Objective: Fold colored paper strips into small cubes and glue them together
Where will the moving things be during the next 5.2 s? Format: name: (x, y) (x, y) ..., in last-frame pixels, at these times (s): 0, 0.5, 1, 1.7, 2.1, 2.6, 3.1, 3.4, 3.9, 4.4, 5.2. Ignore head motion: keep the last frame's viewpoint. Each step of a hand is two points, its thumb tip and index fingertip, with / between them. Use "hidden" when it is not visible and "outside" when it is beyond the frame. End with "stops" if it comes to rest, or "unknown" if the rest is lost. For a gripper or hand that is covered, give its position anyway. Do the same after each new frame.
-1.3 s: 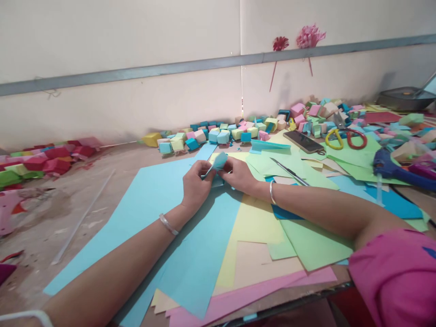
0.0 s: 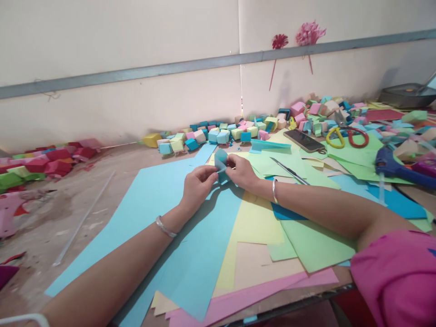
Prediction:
small light blue folded paper box: (221, 163) (219, 168) (219, 170) (221, 169) (223, 167) (214, 178) (208, 172) (209, 173) (208, 172) (215, 176) (215, 175)
left hand: (220, 174)/(219, 170) (214, 174)/(213, 171) (218, 176)/(214, 171) (215, 170)/(217, 169) (213, 168)/(216, 167) (213, 178)/(217, 172) (209, 173)/(211, 170) (211, 173)/(214, 168) (212, 172)/(215, 172) (217, 174)/(216, 175) (217, 171)/(215, 169)
right hand: (228, 169)/(223, 167) (220, 170)/(220, 170) (219, 173)/(217, 168) (218, 169)/(219, 169) (219, 167)/(222, 169) (214, 177)/(214, 173) (219, 169)/(215, 169) (218, 173)/(215, 176) (217, 168)/(216, 167) (221, 174)/(219, 175) (220, 174)/(223, 179)

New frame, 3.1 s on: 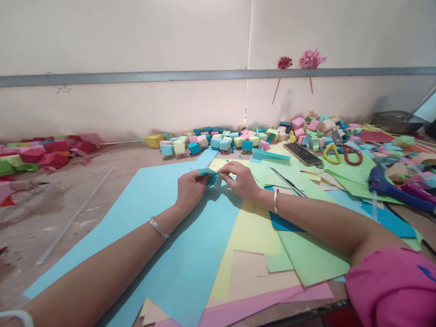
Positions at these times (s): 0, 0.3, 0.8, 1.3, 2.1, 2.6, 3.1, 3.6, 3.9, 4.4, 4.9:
small light blue folded paper box: (210, 177) (211, 178) (210, 177) (217, 182) (217, 180) (218, 176) (217, 178) (219, 180) (219, 181) (220, 179) (223, 177)
left hand: (211, 177)/(213, 175) (213, 179)/(216, 173) (214, 177)/(216, 178) (219, 180)/(217, 180) (219, 176)/(218, 174) (208, 163)/(210, 163) (214, 181)/(214, 178) (212, 183)/(215, 179) (216, 184)/(219, 182) (214, 178)/(217, 174) (217, 177)/(216, 171)
right hand: (222, 175)/(217, 175) (220, 179)/(217, 181) (220, 174)/(219, 172) (222, 180)/(221, 181) (222, 180)/(224, 185) (224, 178)/(226, 182) (223, 182)/(223, 181) (225, 182)/(222, 180) (227, 181)/(222, 180) (224, 176)/(221, 174) (226, 170)/(224, 169)

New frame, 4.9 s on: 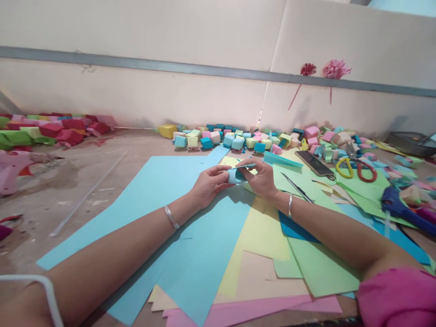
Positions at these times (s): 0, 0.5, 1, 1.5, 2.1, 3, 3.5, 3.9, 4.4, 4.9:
small light blue folded paper box: (236, 174) (240, 174) (238, 176) (233, 174) (226, 171) (231, 176) (234, 182) (234, 185) stops
left hand: (231, 174)/(230, 169) (236, 178)/(234, 174) (234, 179)/(233, 177) (228, 177)/(230, 175) (222, 174)/(223, 173) (226, 179)/(232, 173) (229, 179)/(231, 177) (234, 177)/(232, 178) (230, 181)/(232, 176) (233, 182)/(235, 176)
right hand: (241, 168)/(239, 168) (239, 174)/(236, 167) (236, 179)/(236, 177) (238, 178)/(233, 179) (237, 176)/(237, 176) (234, 184)/(235, 182) (241, 178)/(238, 176) (242, 182)/(239, 180) (239, 184)/(233, 184) (235, 182)/(235, 181)

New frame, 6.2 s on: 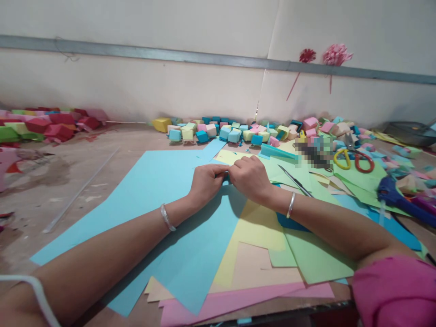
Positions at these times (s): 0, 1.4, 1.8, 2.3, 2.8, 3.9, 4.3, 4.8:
small light blue folded paper box: (227, 178) (223, 173) (224, 178) (224, 180) (228, 181) (235, 137) (233, 159) (230, 157)
left hand: (224, 175)/(237, 171) (215, 151)/(229, 160) (226, 159)/(229, 172) (226, 158)/(229, 171) (226, 159)/(237, 174) (233, 164)/(243, 184) (256, 223)/(234, 229) (239, 188)/(226, 196)
right hand: (234, 171)/(234, 177) (232, 166)/(231, 170) (228, 167)/(227, 172) (230, 172)/(228, 173) (233, 172)/(232, 175) (246, 144)/(243, 149) (239, 159)/(238, 162) (278, 128)/(272, 131)

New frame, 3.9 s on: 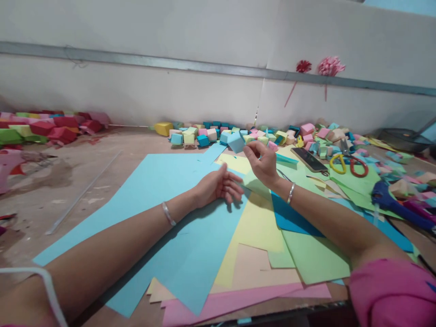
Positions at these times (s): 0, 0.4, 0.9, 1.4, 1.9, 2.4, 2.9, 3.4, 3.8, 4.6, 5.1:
small light blue folded paper box: (236, 143) (233, 163) (230, 161) stops
light green paper square: (287, 177) (287, 177) (287, 177) (296, 179) (304, 181) (268, 116) (210, 195) (222, 192) (221, 188) (230, 187) (232, 188)
left hand: (234, 168)/(243, 187) (255, 225)/(234, 231) (239, 191)/(227, 199) (241, 191)/(228, 198) (242, 192)/(228, 197) (222, 158)/(233, 172) (220, 168)/(229, 159) (219, 169)/(225, 161) (222, 174)/(225, 163) (238, 182)/(234, 182) (237, 178)/(232, 184)
right hand: (245, 149)/(242, 153) (239, 163)/(238, 166) (276, 134)/(271, 137) (317, 186)/(310, 175) (321, 191)/(315, 181) (282, 130)/(272, 127) (231, 195)/(225, 195) (234, 191)/(231, 193) (237, 191)/(230, 191) (235, 181)/(245, 186) (238, 180)/(237, 175)

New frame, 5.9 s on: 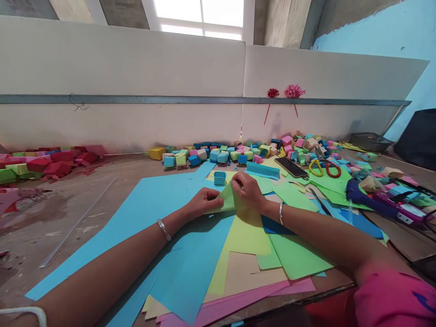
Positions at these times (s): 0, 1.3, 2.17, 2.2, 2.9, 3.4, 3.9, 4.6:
light green paper square: (226, 200) (233, 198) (242, 198) (242, 198) (238, 198) (239, 197) (238, 197) (245, 205)
left hand: (227, 201)/(222, 210) (223, 201)/(226, 203) (224, 209)/(241, 209) (224, 210)/(240, 209) (213, 210)/(219, 215) (221, 207)/(225, 210) (241, 215)/(245, 209) (240, 217)/(245, 216)
right hand: (234, 181)/(234, 186) (237, 186)/(237, 186) (237, 188)/(238, 189) (237, 188)/(238, 189) (238, 187)/(238, 188) (239, 187)/(238, 188) (239, 187)/(237, 188) (233, 191)/(232, 192)

